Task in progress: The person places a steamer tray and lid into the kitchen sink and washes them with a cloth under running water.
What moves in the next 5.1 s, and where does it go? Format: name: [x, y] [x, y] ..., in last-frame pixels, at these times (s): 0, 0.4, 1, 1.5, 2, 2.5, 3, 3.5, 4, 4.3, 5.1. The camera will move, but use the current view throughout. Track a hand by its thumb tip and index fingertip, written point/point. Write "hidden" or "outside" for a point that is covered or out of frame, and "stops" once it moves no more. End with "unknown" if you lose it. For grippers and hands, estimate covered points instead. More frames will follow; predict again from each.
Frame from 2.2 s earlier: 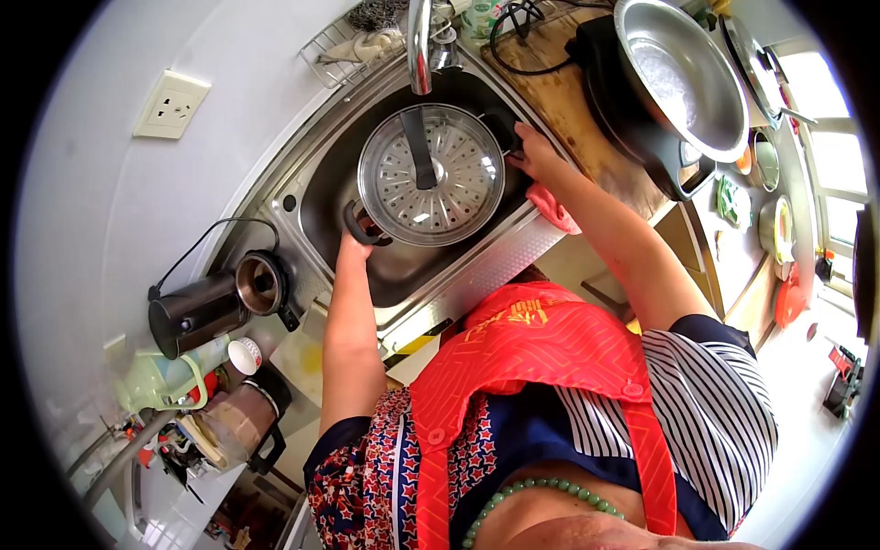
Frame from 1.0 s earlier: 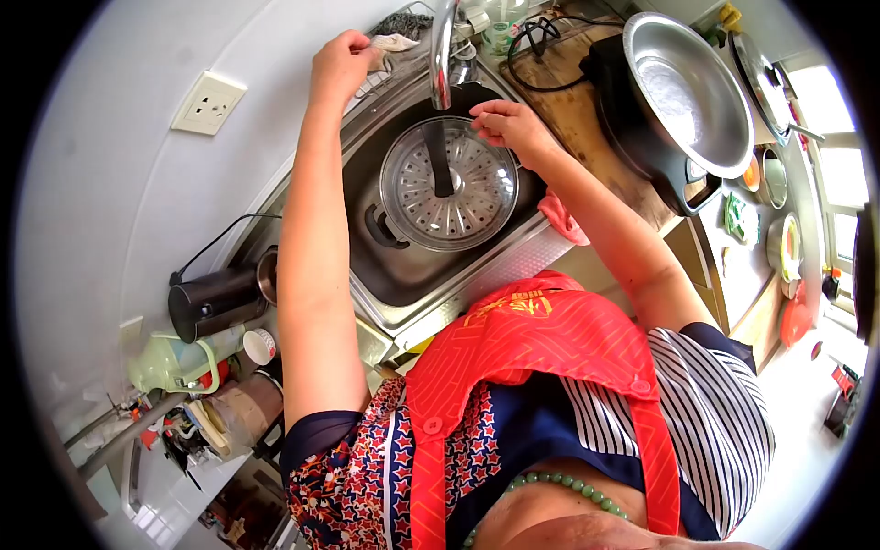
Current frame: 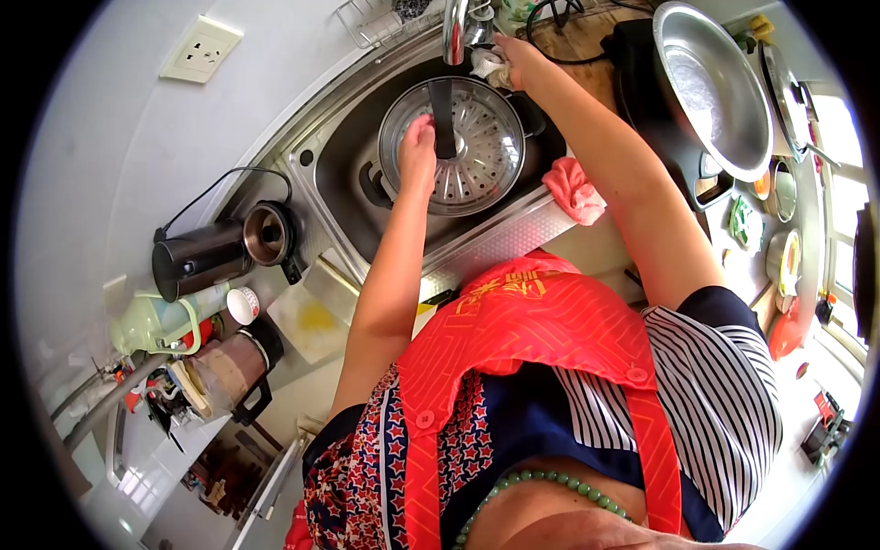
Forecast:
small white dishcloth: [490, 67] [480, 59] [472, 66] [470, 67] [498, 90] [437, 97] [441, 100] [444, 154] [501, 97] [509, 84] outside
left hand: [430, 126]/[432, 116] [437, 110]/[447, 105] [437, 112]/[447, 107] [436, 111]/[446, 107] [439, 108]/[450, 105] [438, 111]/[447, 107] [439, 114]/[448, 105] [432, 107]/[447, 105] [499, 116]/[486, 90] [502, 103]/[501, 82] outside
right hand: [495, 32]/[487, 43] [480, 39]/[468, 36] [472, 45]/[460, 37] [473, 44]/[460, 37] [512, 71]/[500, 63] [447, 91]/[436, 71] [447, 94]/[440, 79] [451, 155]/[444, 144] [504, 85]/[491, 74] [508, 90]/[502, 76] outside

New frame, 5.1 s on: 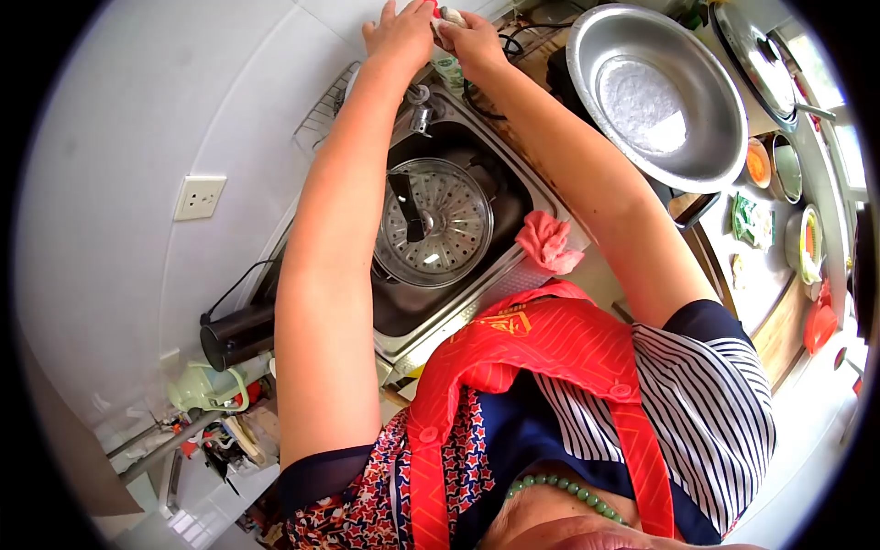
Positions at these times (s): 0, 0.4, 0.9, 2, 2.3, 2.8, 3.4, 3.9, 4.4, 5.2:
small white dishcloth: [451, 18] [453, 19] [461, 125] [447, 240] [424, 170] [465, 204] [414, 163] [375, 192] [389, 180] [359, 209]
left hand: [430, 26]/[430, 6] [430, 22]/[432, 10] [402, 183]/[417, 169] [425, 228]/[397, 209] [426, 229]/[398, 210] [425, 228]/[396, 210] [423, 230]/[395, 212] [419, 229]/[397, 212] [388, 195]/[398, 176] [386, 220]/[375, 204]
right hand: [438, 23]/[442, 12] [441, 27]/[442, 12] [462, 137]/[459, 114] [469, 249]/[445, 237] [444, 175]/[423, 166] [483, 218]/[466, 201] [422, 171]/[412, 168] [390, 196]/[371, 191] [403, 203]/[410, 183] [395, 204]/[397, 195]

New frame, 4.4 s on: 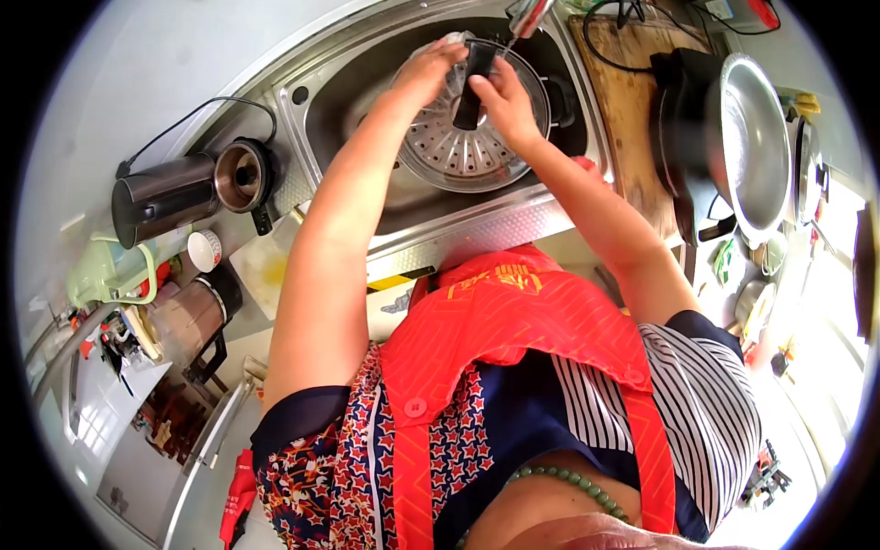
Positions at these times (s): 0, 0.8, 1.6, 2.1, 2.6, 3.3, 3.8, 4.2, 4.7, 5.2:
small white dishcloth: [451, 49] [400, 64] [423, 156] [495, 165] [494, 161] [471, 145] [445, 136] [455, 66] [422, 95] [448, 44]
left hand: [440, 66]/[464, 51] [429, 92]/[422, 68] [427, 203]/[444, 183] [528, 198]/[538, 170] [518, 211]/[528, 177] [513, 189]/[516, 152] [457, 190]/[457, 154] [452, 95]/[470, 75] [437, 140]/[445, 105] [456, 73]/[469, 53]
right hand: [475, 81]/[485, 64] [464, 77]/[469, 69] stops

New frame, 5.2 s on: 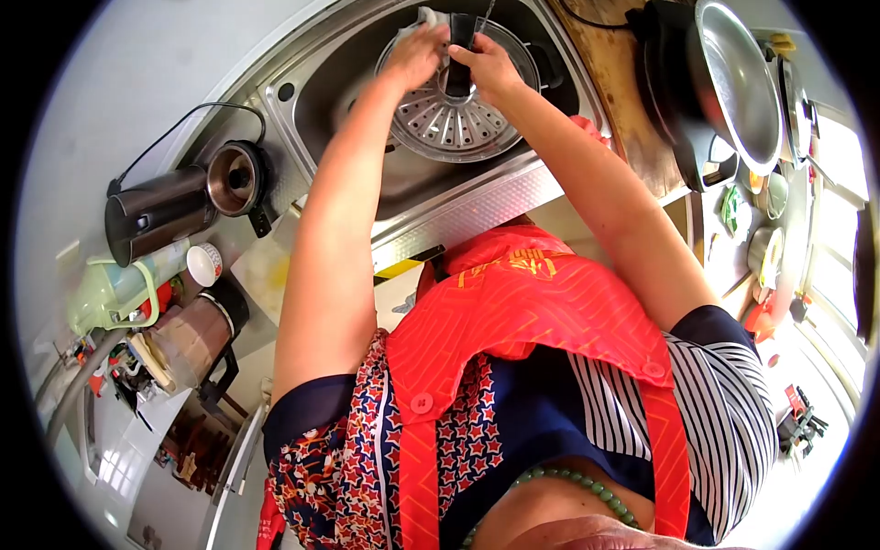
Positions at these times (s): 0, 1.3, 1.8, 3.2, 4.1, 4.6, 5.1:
small white dishcloth: [428, 22] [518, 74] [445, 15] [467, 57] [500, 92] [547, 53] [537, 54]
left hand: [439, 48]/[450, 28] [440, 97]/[438, 89] [462, 86]/[455, 64] [448, 76]/[447, 63] [445, 96]/[443, 93] [486, 82]/[493, 47] [471, 75]/[486, 56]
right hand: [449, 47]/[452, 41] [511, 93]/[506, 82] [449, 18]/[446, 13] [470, 81]/[472, 63] [518, 106]/[511, 88] [552, 76]/[546, 62] [546, 71]/[533, 58]

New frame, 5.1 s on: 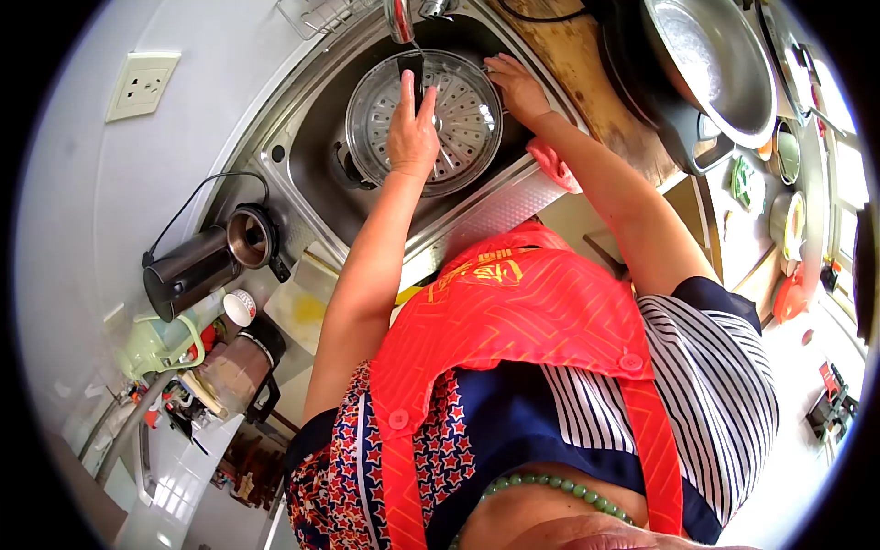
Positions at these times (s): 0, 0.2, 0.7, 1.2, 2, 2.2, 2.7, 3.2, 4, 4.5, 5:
small white dishcloth: [492, 70] [503, 72] [493, 69] [515, 103] [496, 74] [516, 88] [482, 67] [521, 102] [346, 183] [340, 142] [340, 157]
left hand: [424, 114]/[432, 92] [424, 116]/[432, 90] [426, 113]/[434, 90] [423, 118]/[432, 89] [421, 122]/[430, 91] [419, 123]/[428, 93] [420, 118]/[426, 91] [419, 122]/[428, 91] [343, 185]/[329, 172] [337, 144]/[333, 132] [344, 162]/[328, 152]
right hand: [505, 85]/[489, 75] [514, 109]/[502, 97] [500, 73]/[495, 59] [518, 116]/[520, 99] [496, 66]/[489, 72] [519, 89]/[510, 94] [482, 75]/[479, 78] [510, 110]/[510, 109] [388, 198]/[381, 180] [391, 118]/[390, 84] [393, 105]/[375, 79]

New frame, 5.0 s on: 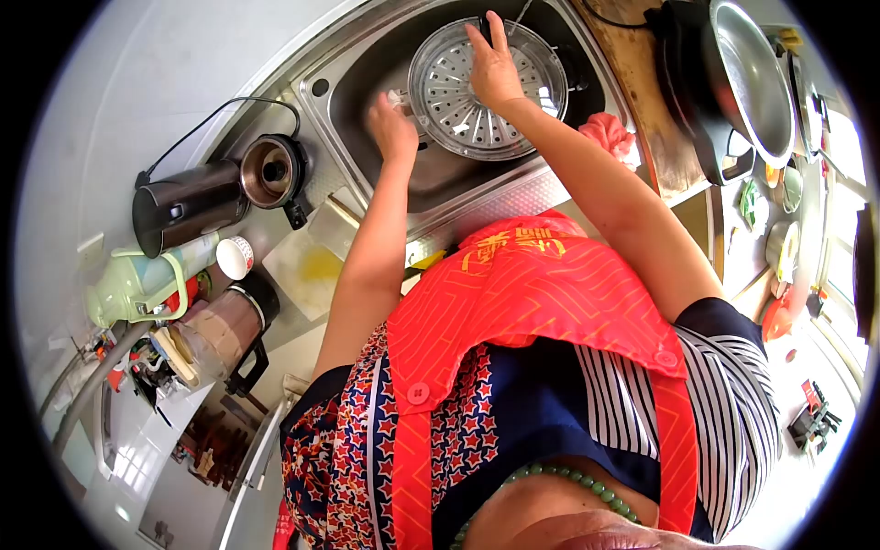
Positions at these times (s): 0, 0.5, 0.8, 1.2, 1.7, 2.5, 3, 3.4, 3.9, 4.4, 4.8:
small white dishcloth: [395, 100] [398, 102] [401, 104] [394, 117] [397, 84] [391, 114] [396, 127] [381, 100] [484, 114] [511, 31] [474, 26]
left hand: [398, 107]/[383, 93] [402, 95]/[405, 90] [392, 101]/[388, 103] [403, 126]/[404, 132] [395, 85]/[394, 79] [398, 112]/[399, 105] [398, 128]/[401, 125] [385, 112]/[382, 98] [480, 130]/[476, 118] [457, 133]/[435, 94] [457, 132]/[435, 95]
right hand: [478, 56]/[468, 26] [479, 60]/[466, 29] [483, 60]/[472, 28] [483, 60]/[472, 28] [480, 57]/[470, 28] [480, 58]/[469, 30] [477, 54]/[467, 30] [480, 54]/[471, 33] [518, 129]/[504, 121] [509, 47]/[500, 26] [492, 44]/[473, 30]

